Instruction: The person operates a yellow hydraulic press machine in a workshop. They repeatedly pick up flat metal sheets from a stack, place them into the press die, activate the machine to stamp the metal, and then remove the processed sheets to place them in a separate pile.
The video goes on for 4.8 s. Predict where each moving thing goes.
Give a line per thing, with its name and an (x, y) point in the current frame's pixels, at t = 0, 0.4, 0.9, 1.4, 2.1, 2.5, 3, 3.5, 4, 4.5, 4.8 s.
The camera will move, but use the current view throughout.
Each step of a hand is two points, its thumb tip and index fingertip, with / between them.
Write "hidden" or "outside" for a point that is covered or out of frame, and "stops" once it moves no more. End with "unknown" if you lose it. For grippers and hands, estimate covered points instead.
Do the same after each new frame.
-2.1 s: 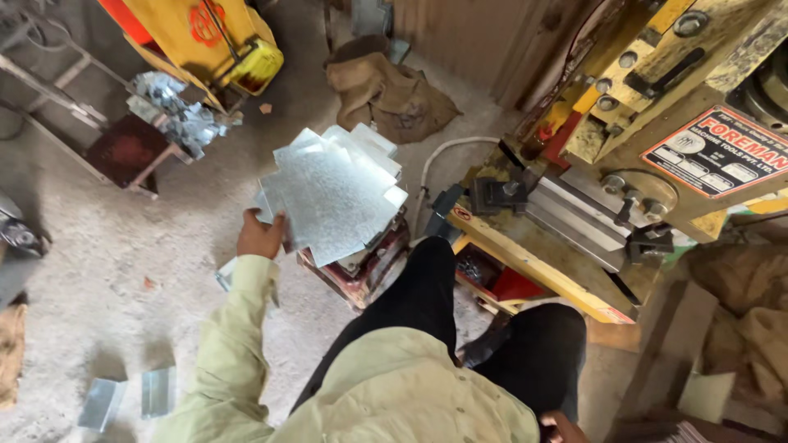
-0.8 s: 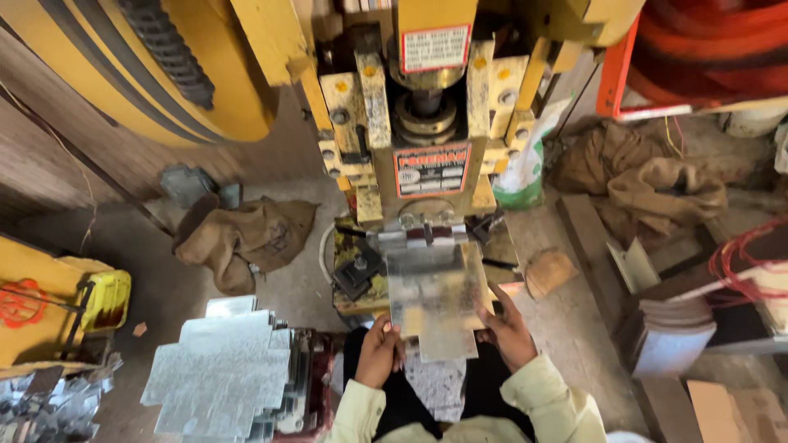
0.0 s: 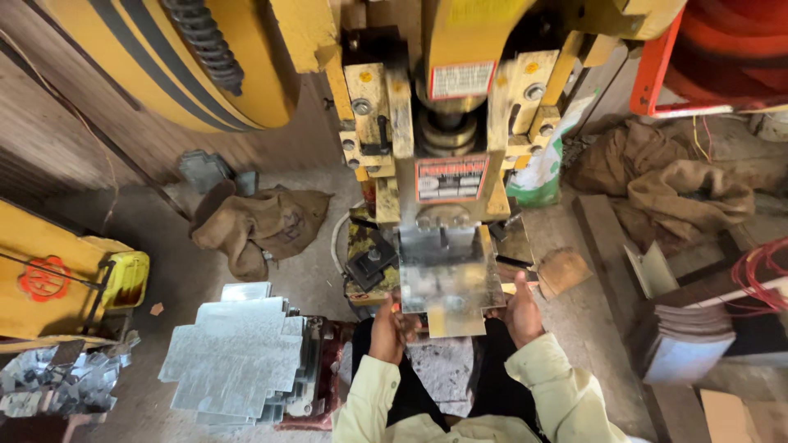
notched galvanized metal sheet: (448, 278) (437, 269) (457, 273) (453, 264) (450, 269) (446, 266) (452, 269) (451, 260) (460, 255) (457, 254) (471, 315)
left hand: (384, 295)/(409, 295) (382, 290)/(407, 292) (445, 314)/(435, 285) (410, 300)/(414, 296) (390, 292)/(413, 298) (394, 296)/(425, 296) (414, 298)/(426, 295) (420, 298)/(422, 291) (465, 300)/(462, 293) (462, 280)/(471, 286) (438, 328)/(445, 340)
right hand: (522, 274)/(494, 272) (488, 259)/(474, 256) (490, 370)/(476, 368) (501, 307)/(506, 280) (524, 279)/(497, 276) (502, 256)/(490, 258) (473, 304)/(468, 303) (468, 293)/(460, 297) (483, 294)/(478, 293) (532, 287)/(511, 293) (534, 271)/(492, 266)

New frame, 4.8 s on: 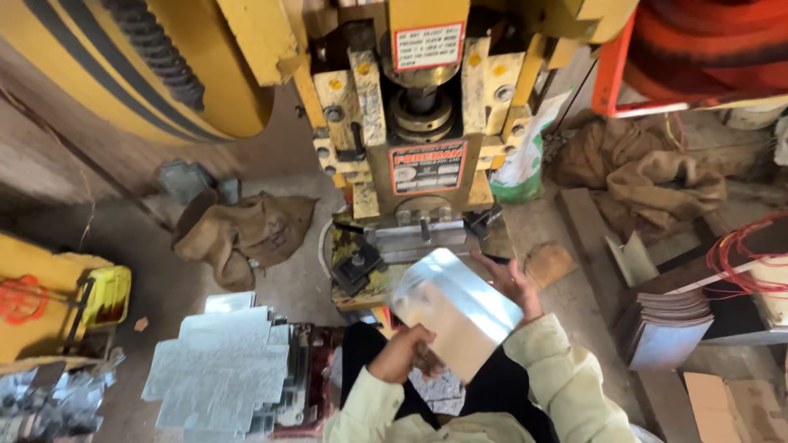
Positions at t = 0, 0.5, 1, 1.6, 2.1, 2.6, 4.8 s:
notched galvanized metal sheet: (456, 313) (442, 273) (431, 261) (430, 244) (420, 260) (424, 310) hidden
left hand: (425, 329)/(433, 340) (379, 308)/(403, 289) (402, 282)/(387, 260) (403, 272)/(375, 265) (401, 295)/(374, 267) (455, 390)/(447, 363) unknown
right hand: (513, 265)/(473, 263) (489, 281)/(493, 264) (464, 276)/(474, 256) (462, 267)/(476, 249) (465, 261)/(464, 248) (462, 321)/(467, 296) (463, 378)/(456, 377)

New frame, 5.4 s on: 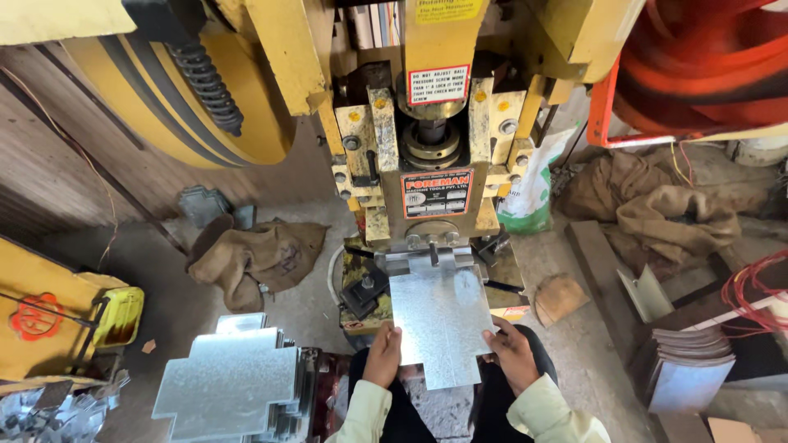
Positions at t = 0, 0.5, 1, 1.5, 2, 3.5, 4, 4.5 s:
notched galvanized metal sheet: (441, 320) (443, 310) (439, 312) (460, 299) (465, 329) (438, 296) stops
left hand: (398, 327)/(402, 330) (402, 331)/(406, 329) (379, 324)/(405, 328) (384, 332)/(417, 319) (431, 338)/(424, 325) (383, 322)/(418, 329) (416, 328)/(409, 309) (426, 365)/(437, 357)
right hand: (485, 336)/(484, 321) (489, 324)/(490, 304) (517, 303)/(494, 300) (494, 316)/(486, 311) (519, 333)/(526, 315) (488, 286)/(480, 287) (460, 333)/(452, 338) (458, 327)/(452, 332)

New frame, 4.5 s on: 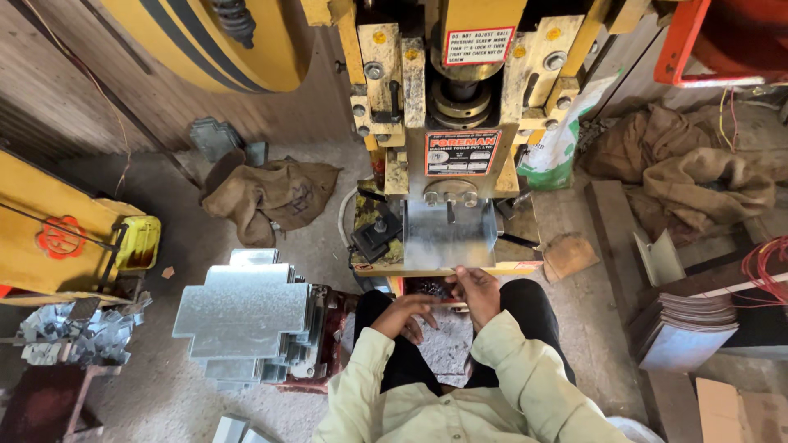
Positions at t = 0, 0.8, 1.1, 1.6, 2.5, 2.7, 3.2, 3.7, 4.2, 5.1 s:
notched galvanized metal sheet: (449, 237) (457, 285) (451, 269) (447, 232) (447, 231) (453, 232) (425, 276) hidden hidden hidden
notched galvanized metal sheet: (243, 310) (243, 310) (243, 310) (243, 310) (243, 310) (243, 310) (243, 310) (243, 310) (240, 327) (450, 282)
left hand: (426, 304)/(436, 298) (436, 298)/(435, 317) (371, 252)/(416, 258) (417, 269)/(399, 244) (409, 249)/(393, 230) (424, 253)/(401, 228) (409, 318)/(407, 306) (359, 296)/(356, 287) (201, 361)/(166, 382) (401, 265)/(401, 261)
right hand: (460, 270)/(454, 275) (521, 265)/(482, 265) (496, 257)/(493, 242) (466, 265)/(485, 223) (476, 250)/(498, 220) (477, 248)/(496, 219) (463, 277)/(464, 261) (345, 430)/(329, 434) (390, 369)/(381, 371) (501, 305)/(496, 289)

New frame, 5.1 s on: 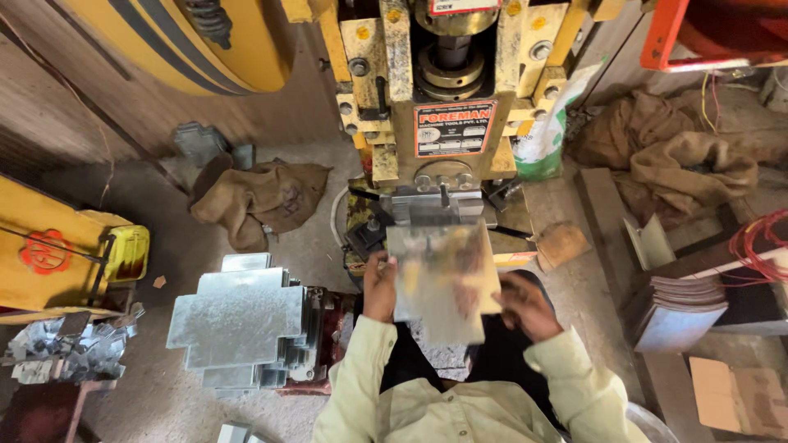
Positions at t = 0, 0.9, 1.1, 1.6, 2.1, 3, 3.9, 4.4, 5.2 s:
notched galvanized metal sheet: (443, 277) (440, 247) (442, 250) (459, 237) (436, 228) (438, 242) (447, 239) (438, 238) (439, 223)
left hand: (394, 262)/(394, 258) (385, 263)/(403, 269) (378, 262)/(404, 267) (392, 270)/(417, 263) (410, 270)/(406, 245) (394, 271)/(398, 258) (393, 265)/(419, 266) (401, 271)/(397, 255) (442, 237)/(450, 252)
right hand: (495, 297)/(488, 282) (499, 256)/(489, 248) (510, 247)/(491, 248) (499, 243)/(492, 236) (489, 285)/(481, 274) (494, 261)/(485, 248) (496, 242)/(490, 241) (450, 270)/(442, 273) (474, 269)/(455, 278)

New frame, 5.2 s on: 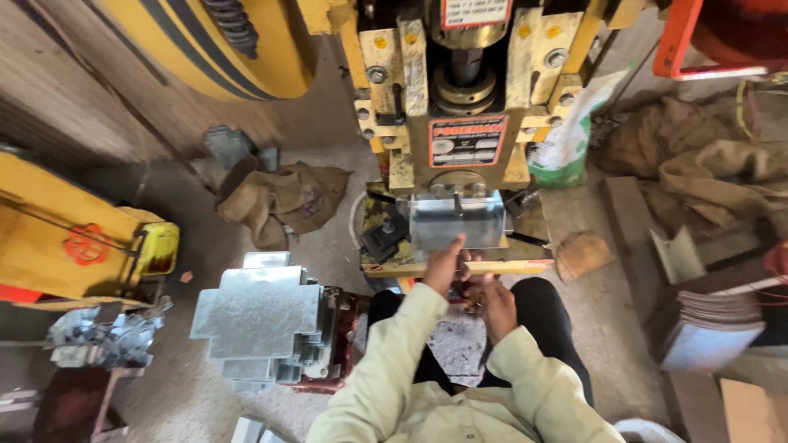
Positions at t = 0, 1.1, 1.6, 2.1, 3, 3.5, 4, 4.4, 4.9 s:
notched galvanized metal sheet: (457, 228) (478, 244) (464, 224) (464, 227) (444, 289) hidden hidden hidden hidden
notched galvanized metal sheet: (257, 311) (257, 311) (257, 311) (257, 311) (257, 311) (257, 311) (195, 342) (176, 350) (132, 416)
left hand: (459, 241)/(466, 257) (451, 281)/(431, 253) (428, 249)/(417, 229) (424, 245)/(409, 237) (430, 352)/(428, 337) (383, 326)/(383, 318) (318, 277)/(301, 262) (303, 293)/(294, 272) (303, 370)/(296, 347)
right hand: (491, 276)/(470, 283) (495, 282)/(528, 246) (495, 249)/(508, 224) (485, 250)/(515, 220) (489, 293)/(487, 279) (343, 416)/(331, 424) (357, 401)/(345, 400) outside outside

